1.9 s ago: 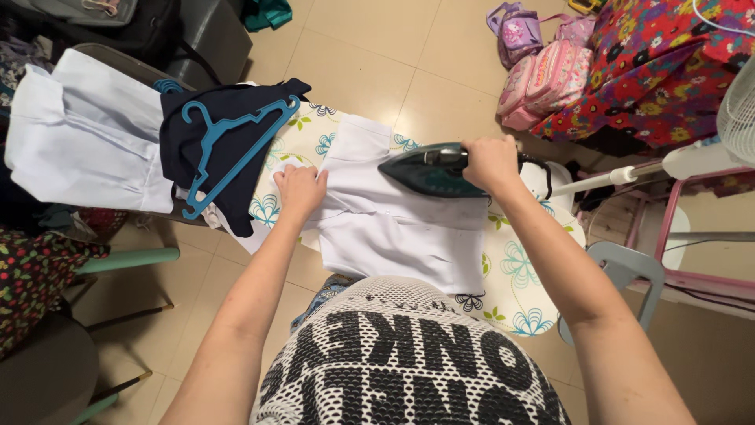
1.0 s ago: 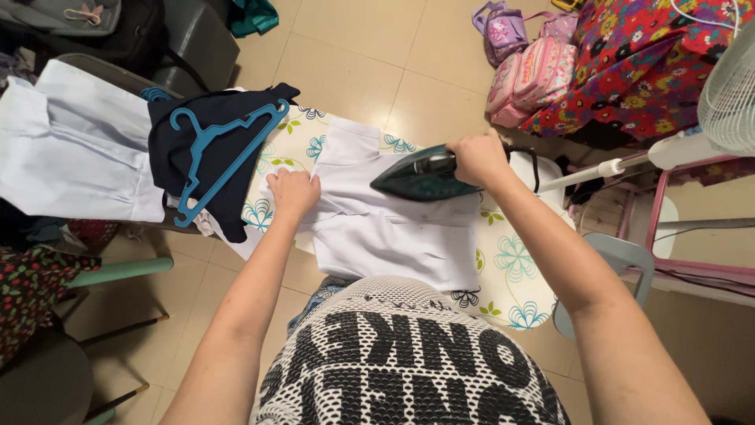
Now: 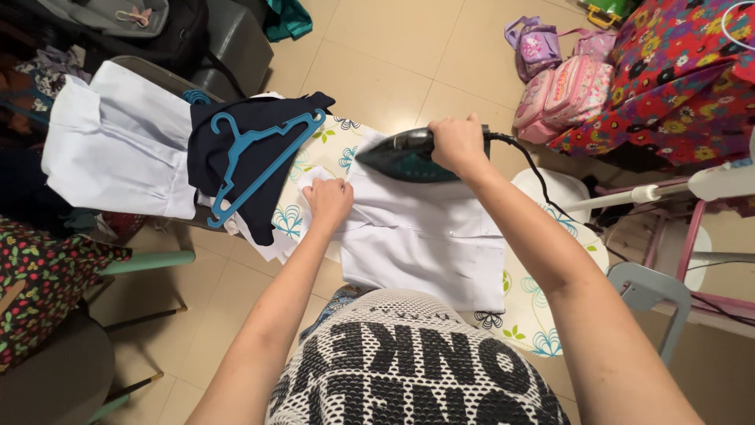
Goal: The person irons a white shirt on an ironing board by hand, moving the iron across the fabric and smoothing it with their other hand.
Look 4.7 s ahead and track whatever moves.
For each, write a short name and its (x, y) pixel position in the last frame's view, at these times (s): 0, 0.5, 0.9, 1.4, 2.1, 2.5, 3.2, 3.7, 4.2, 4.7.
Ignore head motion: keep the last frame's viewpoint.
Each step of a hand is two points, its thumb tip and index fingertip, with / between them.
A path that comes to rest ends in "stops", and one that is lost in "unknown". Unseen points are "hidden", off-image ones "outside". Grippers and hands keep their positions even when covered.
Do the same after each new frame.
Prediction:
dark teal and black iron: (413, 157) (429, 133) (409, 141) (402, 146) (398, 152) (397, 152) (397, 151) (395, 158) (393, 153) (394, 146)
right hand: (443, 146)/(436, 139) (457, 126)/(451, 116) (443, 135)/(440, 121) (434, 137)/(426, 130) (430, 140)/(420, 134) (426, 141)/(418, 136) (427, 143)/(419, 136) (426, 143)/(417, 138) (422, 140)/(414, 135) (423, 137)/(415, 130)

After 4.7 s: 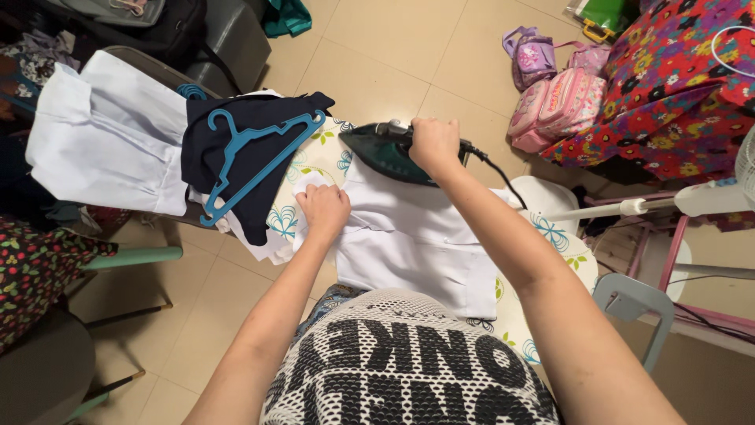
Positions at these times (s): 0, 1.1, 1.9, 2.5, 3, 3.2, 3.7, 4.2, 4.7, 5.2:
dark teal and black iron: (394, 152) (475, 172) (484, 198) (437, 209) (444, 209) (444, 208) (390, 198) (389, 196) (383, 200) (377, 196)
white short-sleeved shirt: (407, 235) (401, 238) (398, 236) (399, 240) (397, 241) (397, 241) (394, 239) stops
left hand: (341, 192)/(335, 197) (338, 169)/(333, 176) (359, 133)/(350, 132) (337, 187)/(323, 183) (332, 193)/(315, 191) (324, 189)/(314, 181) (313, 202)/(307, 197) stops
right hand: (423, 144)/(415, 137) (512, 168)/(511, 158) (520, 203)/(519, 193) (470, 211)/(468, 202) (483, 212)/(479, 204) (482, 211)/(479, 203) (419, 199)/(419, 187) (416, 200)/(416, 191) (413, 198)/(410, 191) (404, 197)/(400, 189)

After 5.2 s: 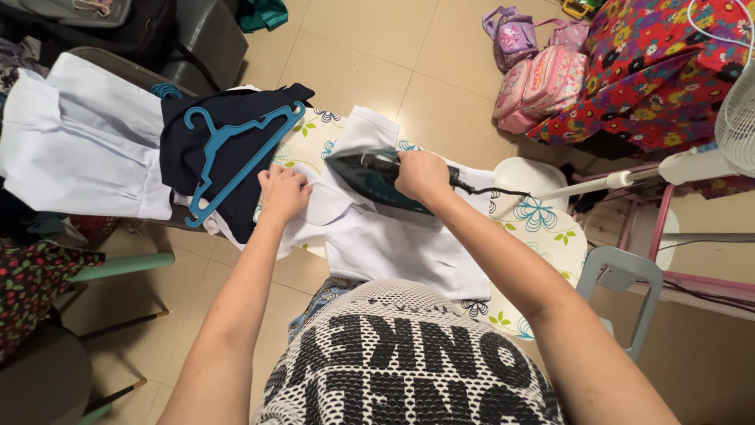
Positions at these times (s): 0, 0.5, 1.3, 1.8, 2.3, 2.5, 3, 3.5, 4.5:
dark teal and black iron: (380, 178) (377, 184) (374, 183) (399, 180) (449, 184) (465, 185) (508, 189) (460, 173) (435, 179)
left hand: (310, 188)/(304, 187) (308, 189)/(301, 190) (306, 188)/(300, 189) (303, 188)/(297, 189) (304, 188)/(297, 188) (304, 187)/(298, 189) (305, 188)/(298, 189) (318, 165)/(311, 164) (332, 149)/(322, 149)
right hand: (407, 176)/(402, 169) (405, 179)/(399, 172) (400, 178)/(393, 172) (427, 175)/(421, 167) (480, 183)/(474, 172) (500, 183)/(492, 172) (543, 185)/(534, 172) (498, 172)/(489, 156) (467, 179)/(461, 169)

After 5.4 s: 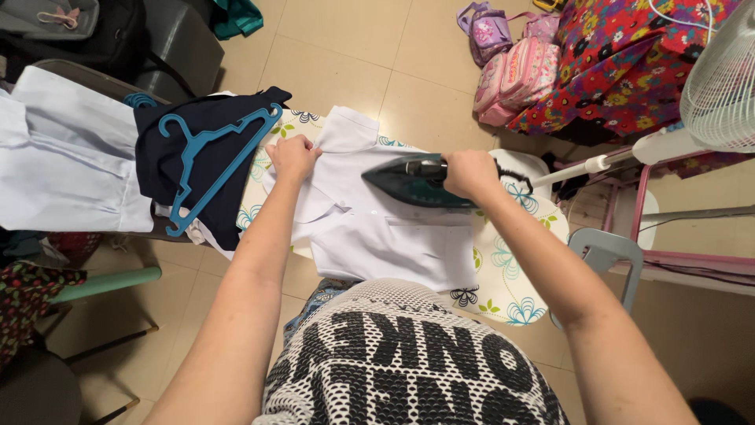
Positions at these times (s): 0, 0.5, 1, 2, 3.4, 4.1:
dark teal and black iron: (421, 181) (417, 183) (413, 185) (400, 178) (382, 185) (379, 185)
left hand: (322, 153)/(310, 153) (324, 152)/(312, 152) (324, 152)/(312, 151) (311, 175)/(303, 165) (289, 182)/(294, 176) (275, 199)/(275, 187)
right hand: (451, 178)/(443, 167) (446, 178)/(440, 167) (446, 180)/(436, 170) (430, 175)/(424, 161) (411, 183)/(409, 174) (408, 181)/(407, 172)

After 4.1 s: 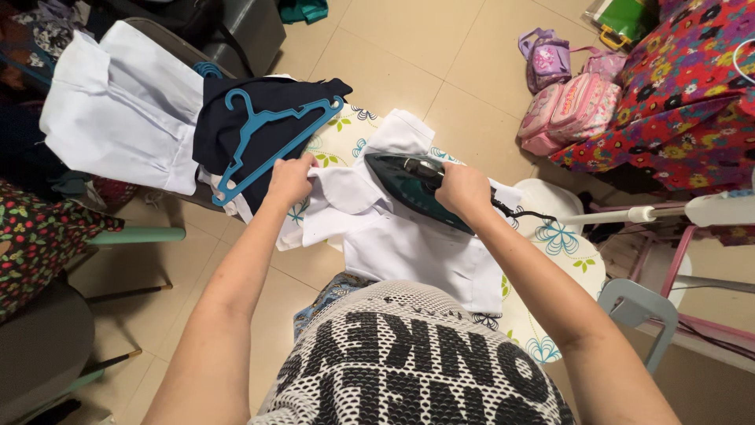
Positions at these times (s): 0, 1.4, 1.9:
dark teal and black iron: (416, 187) (405, 184) (399, 189)
left hand: (311, 181)/(314, 170) (332, 183)/(326, 181) (326, 182)/(324, 181)
right hand: (446, 188)/(447, 179) (433, 185)/(432, 177) (427, 189)/(423, 180)

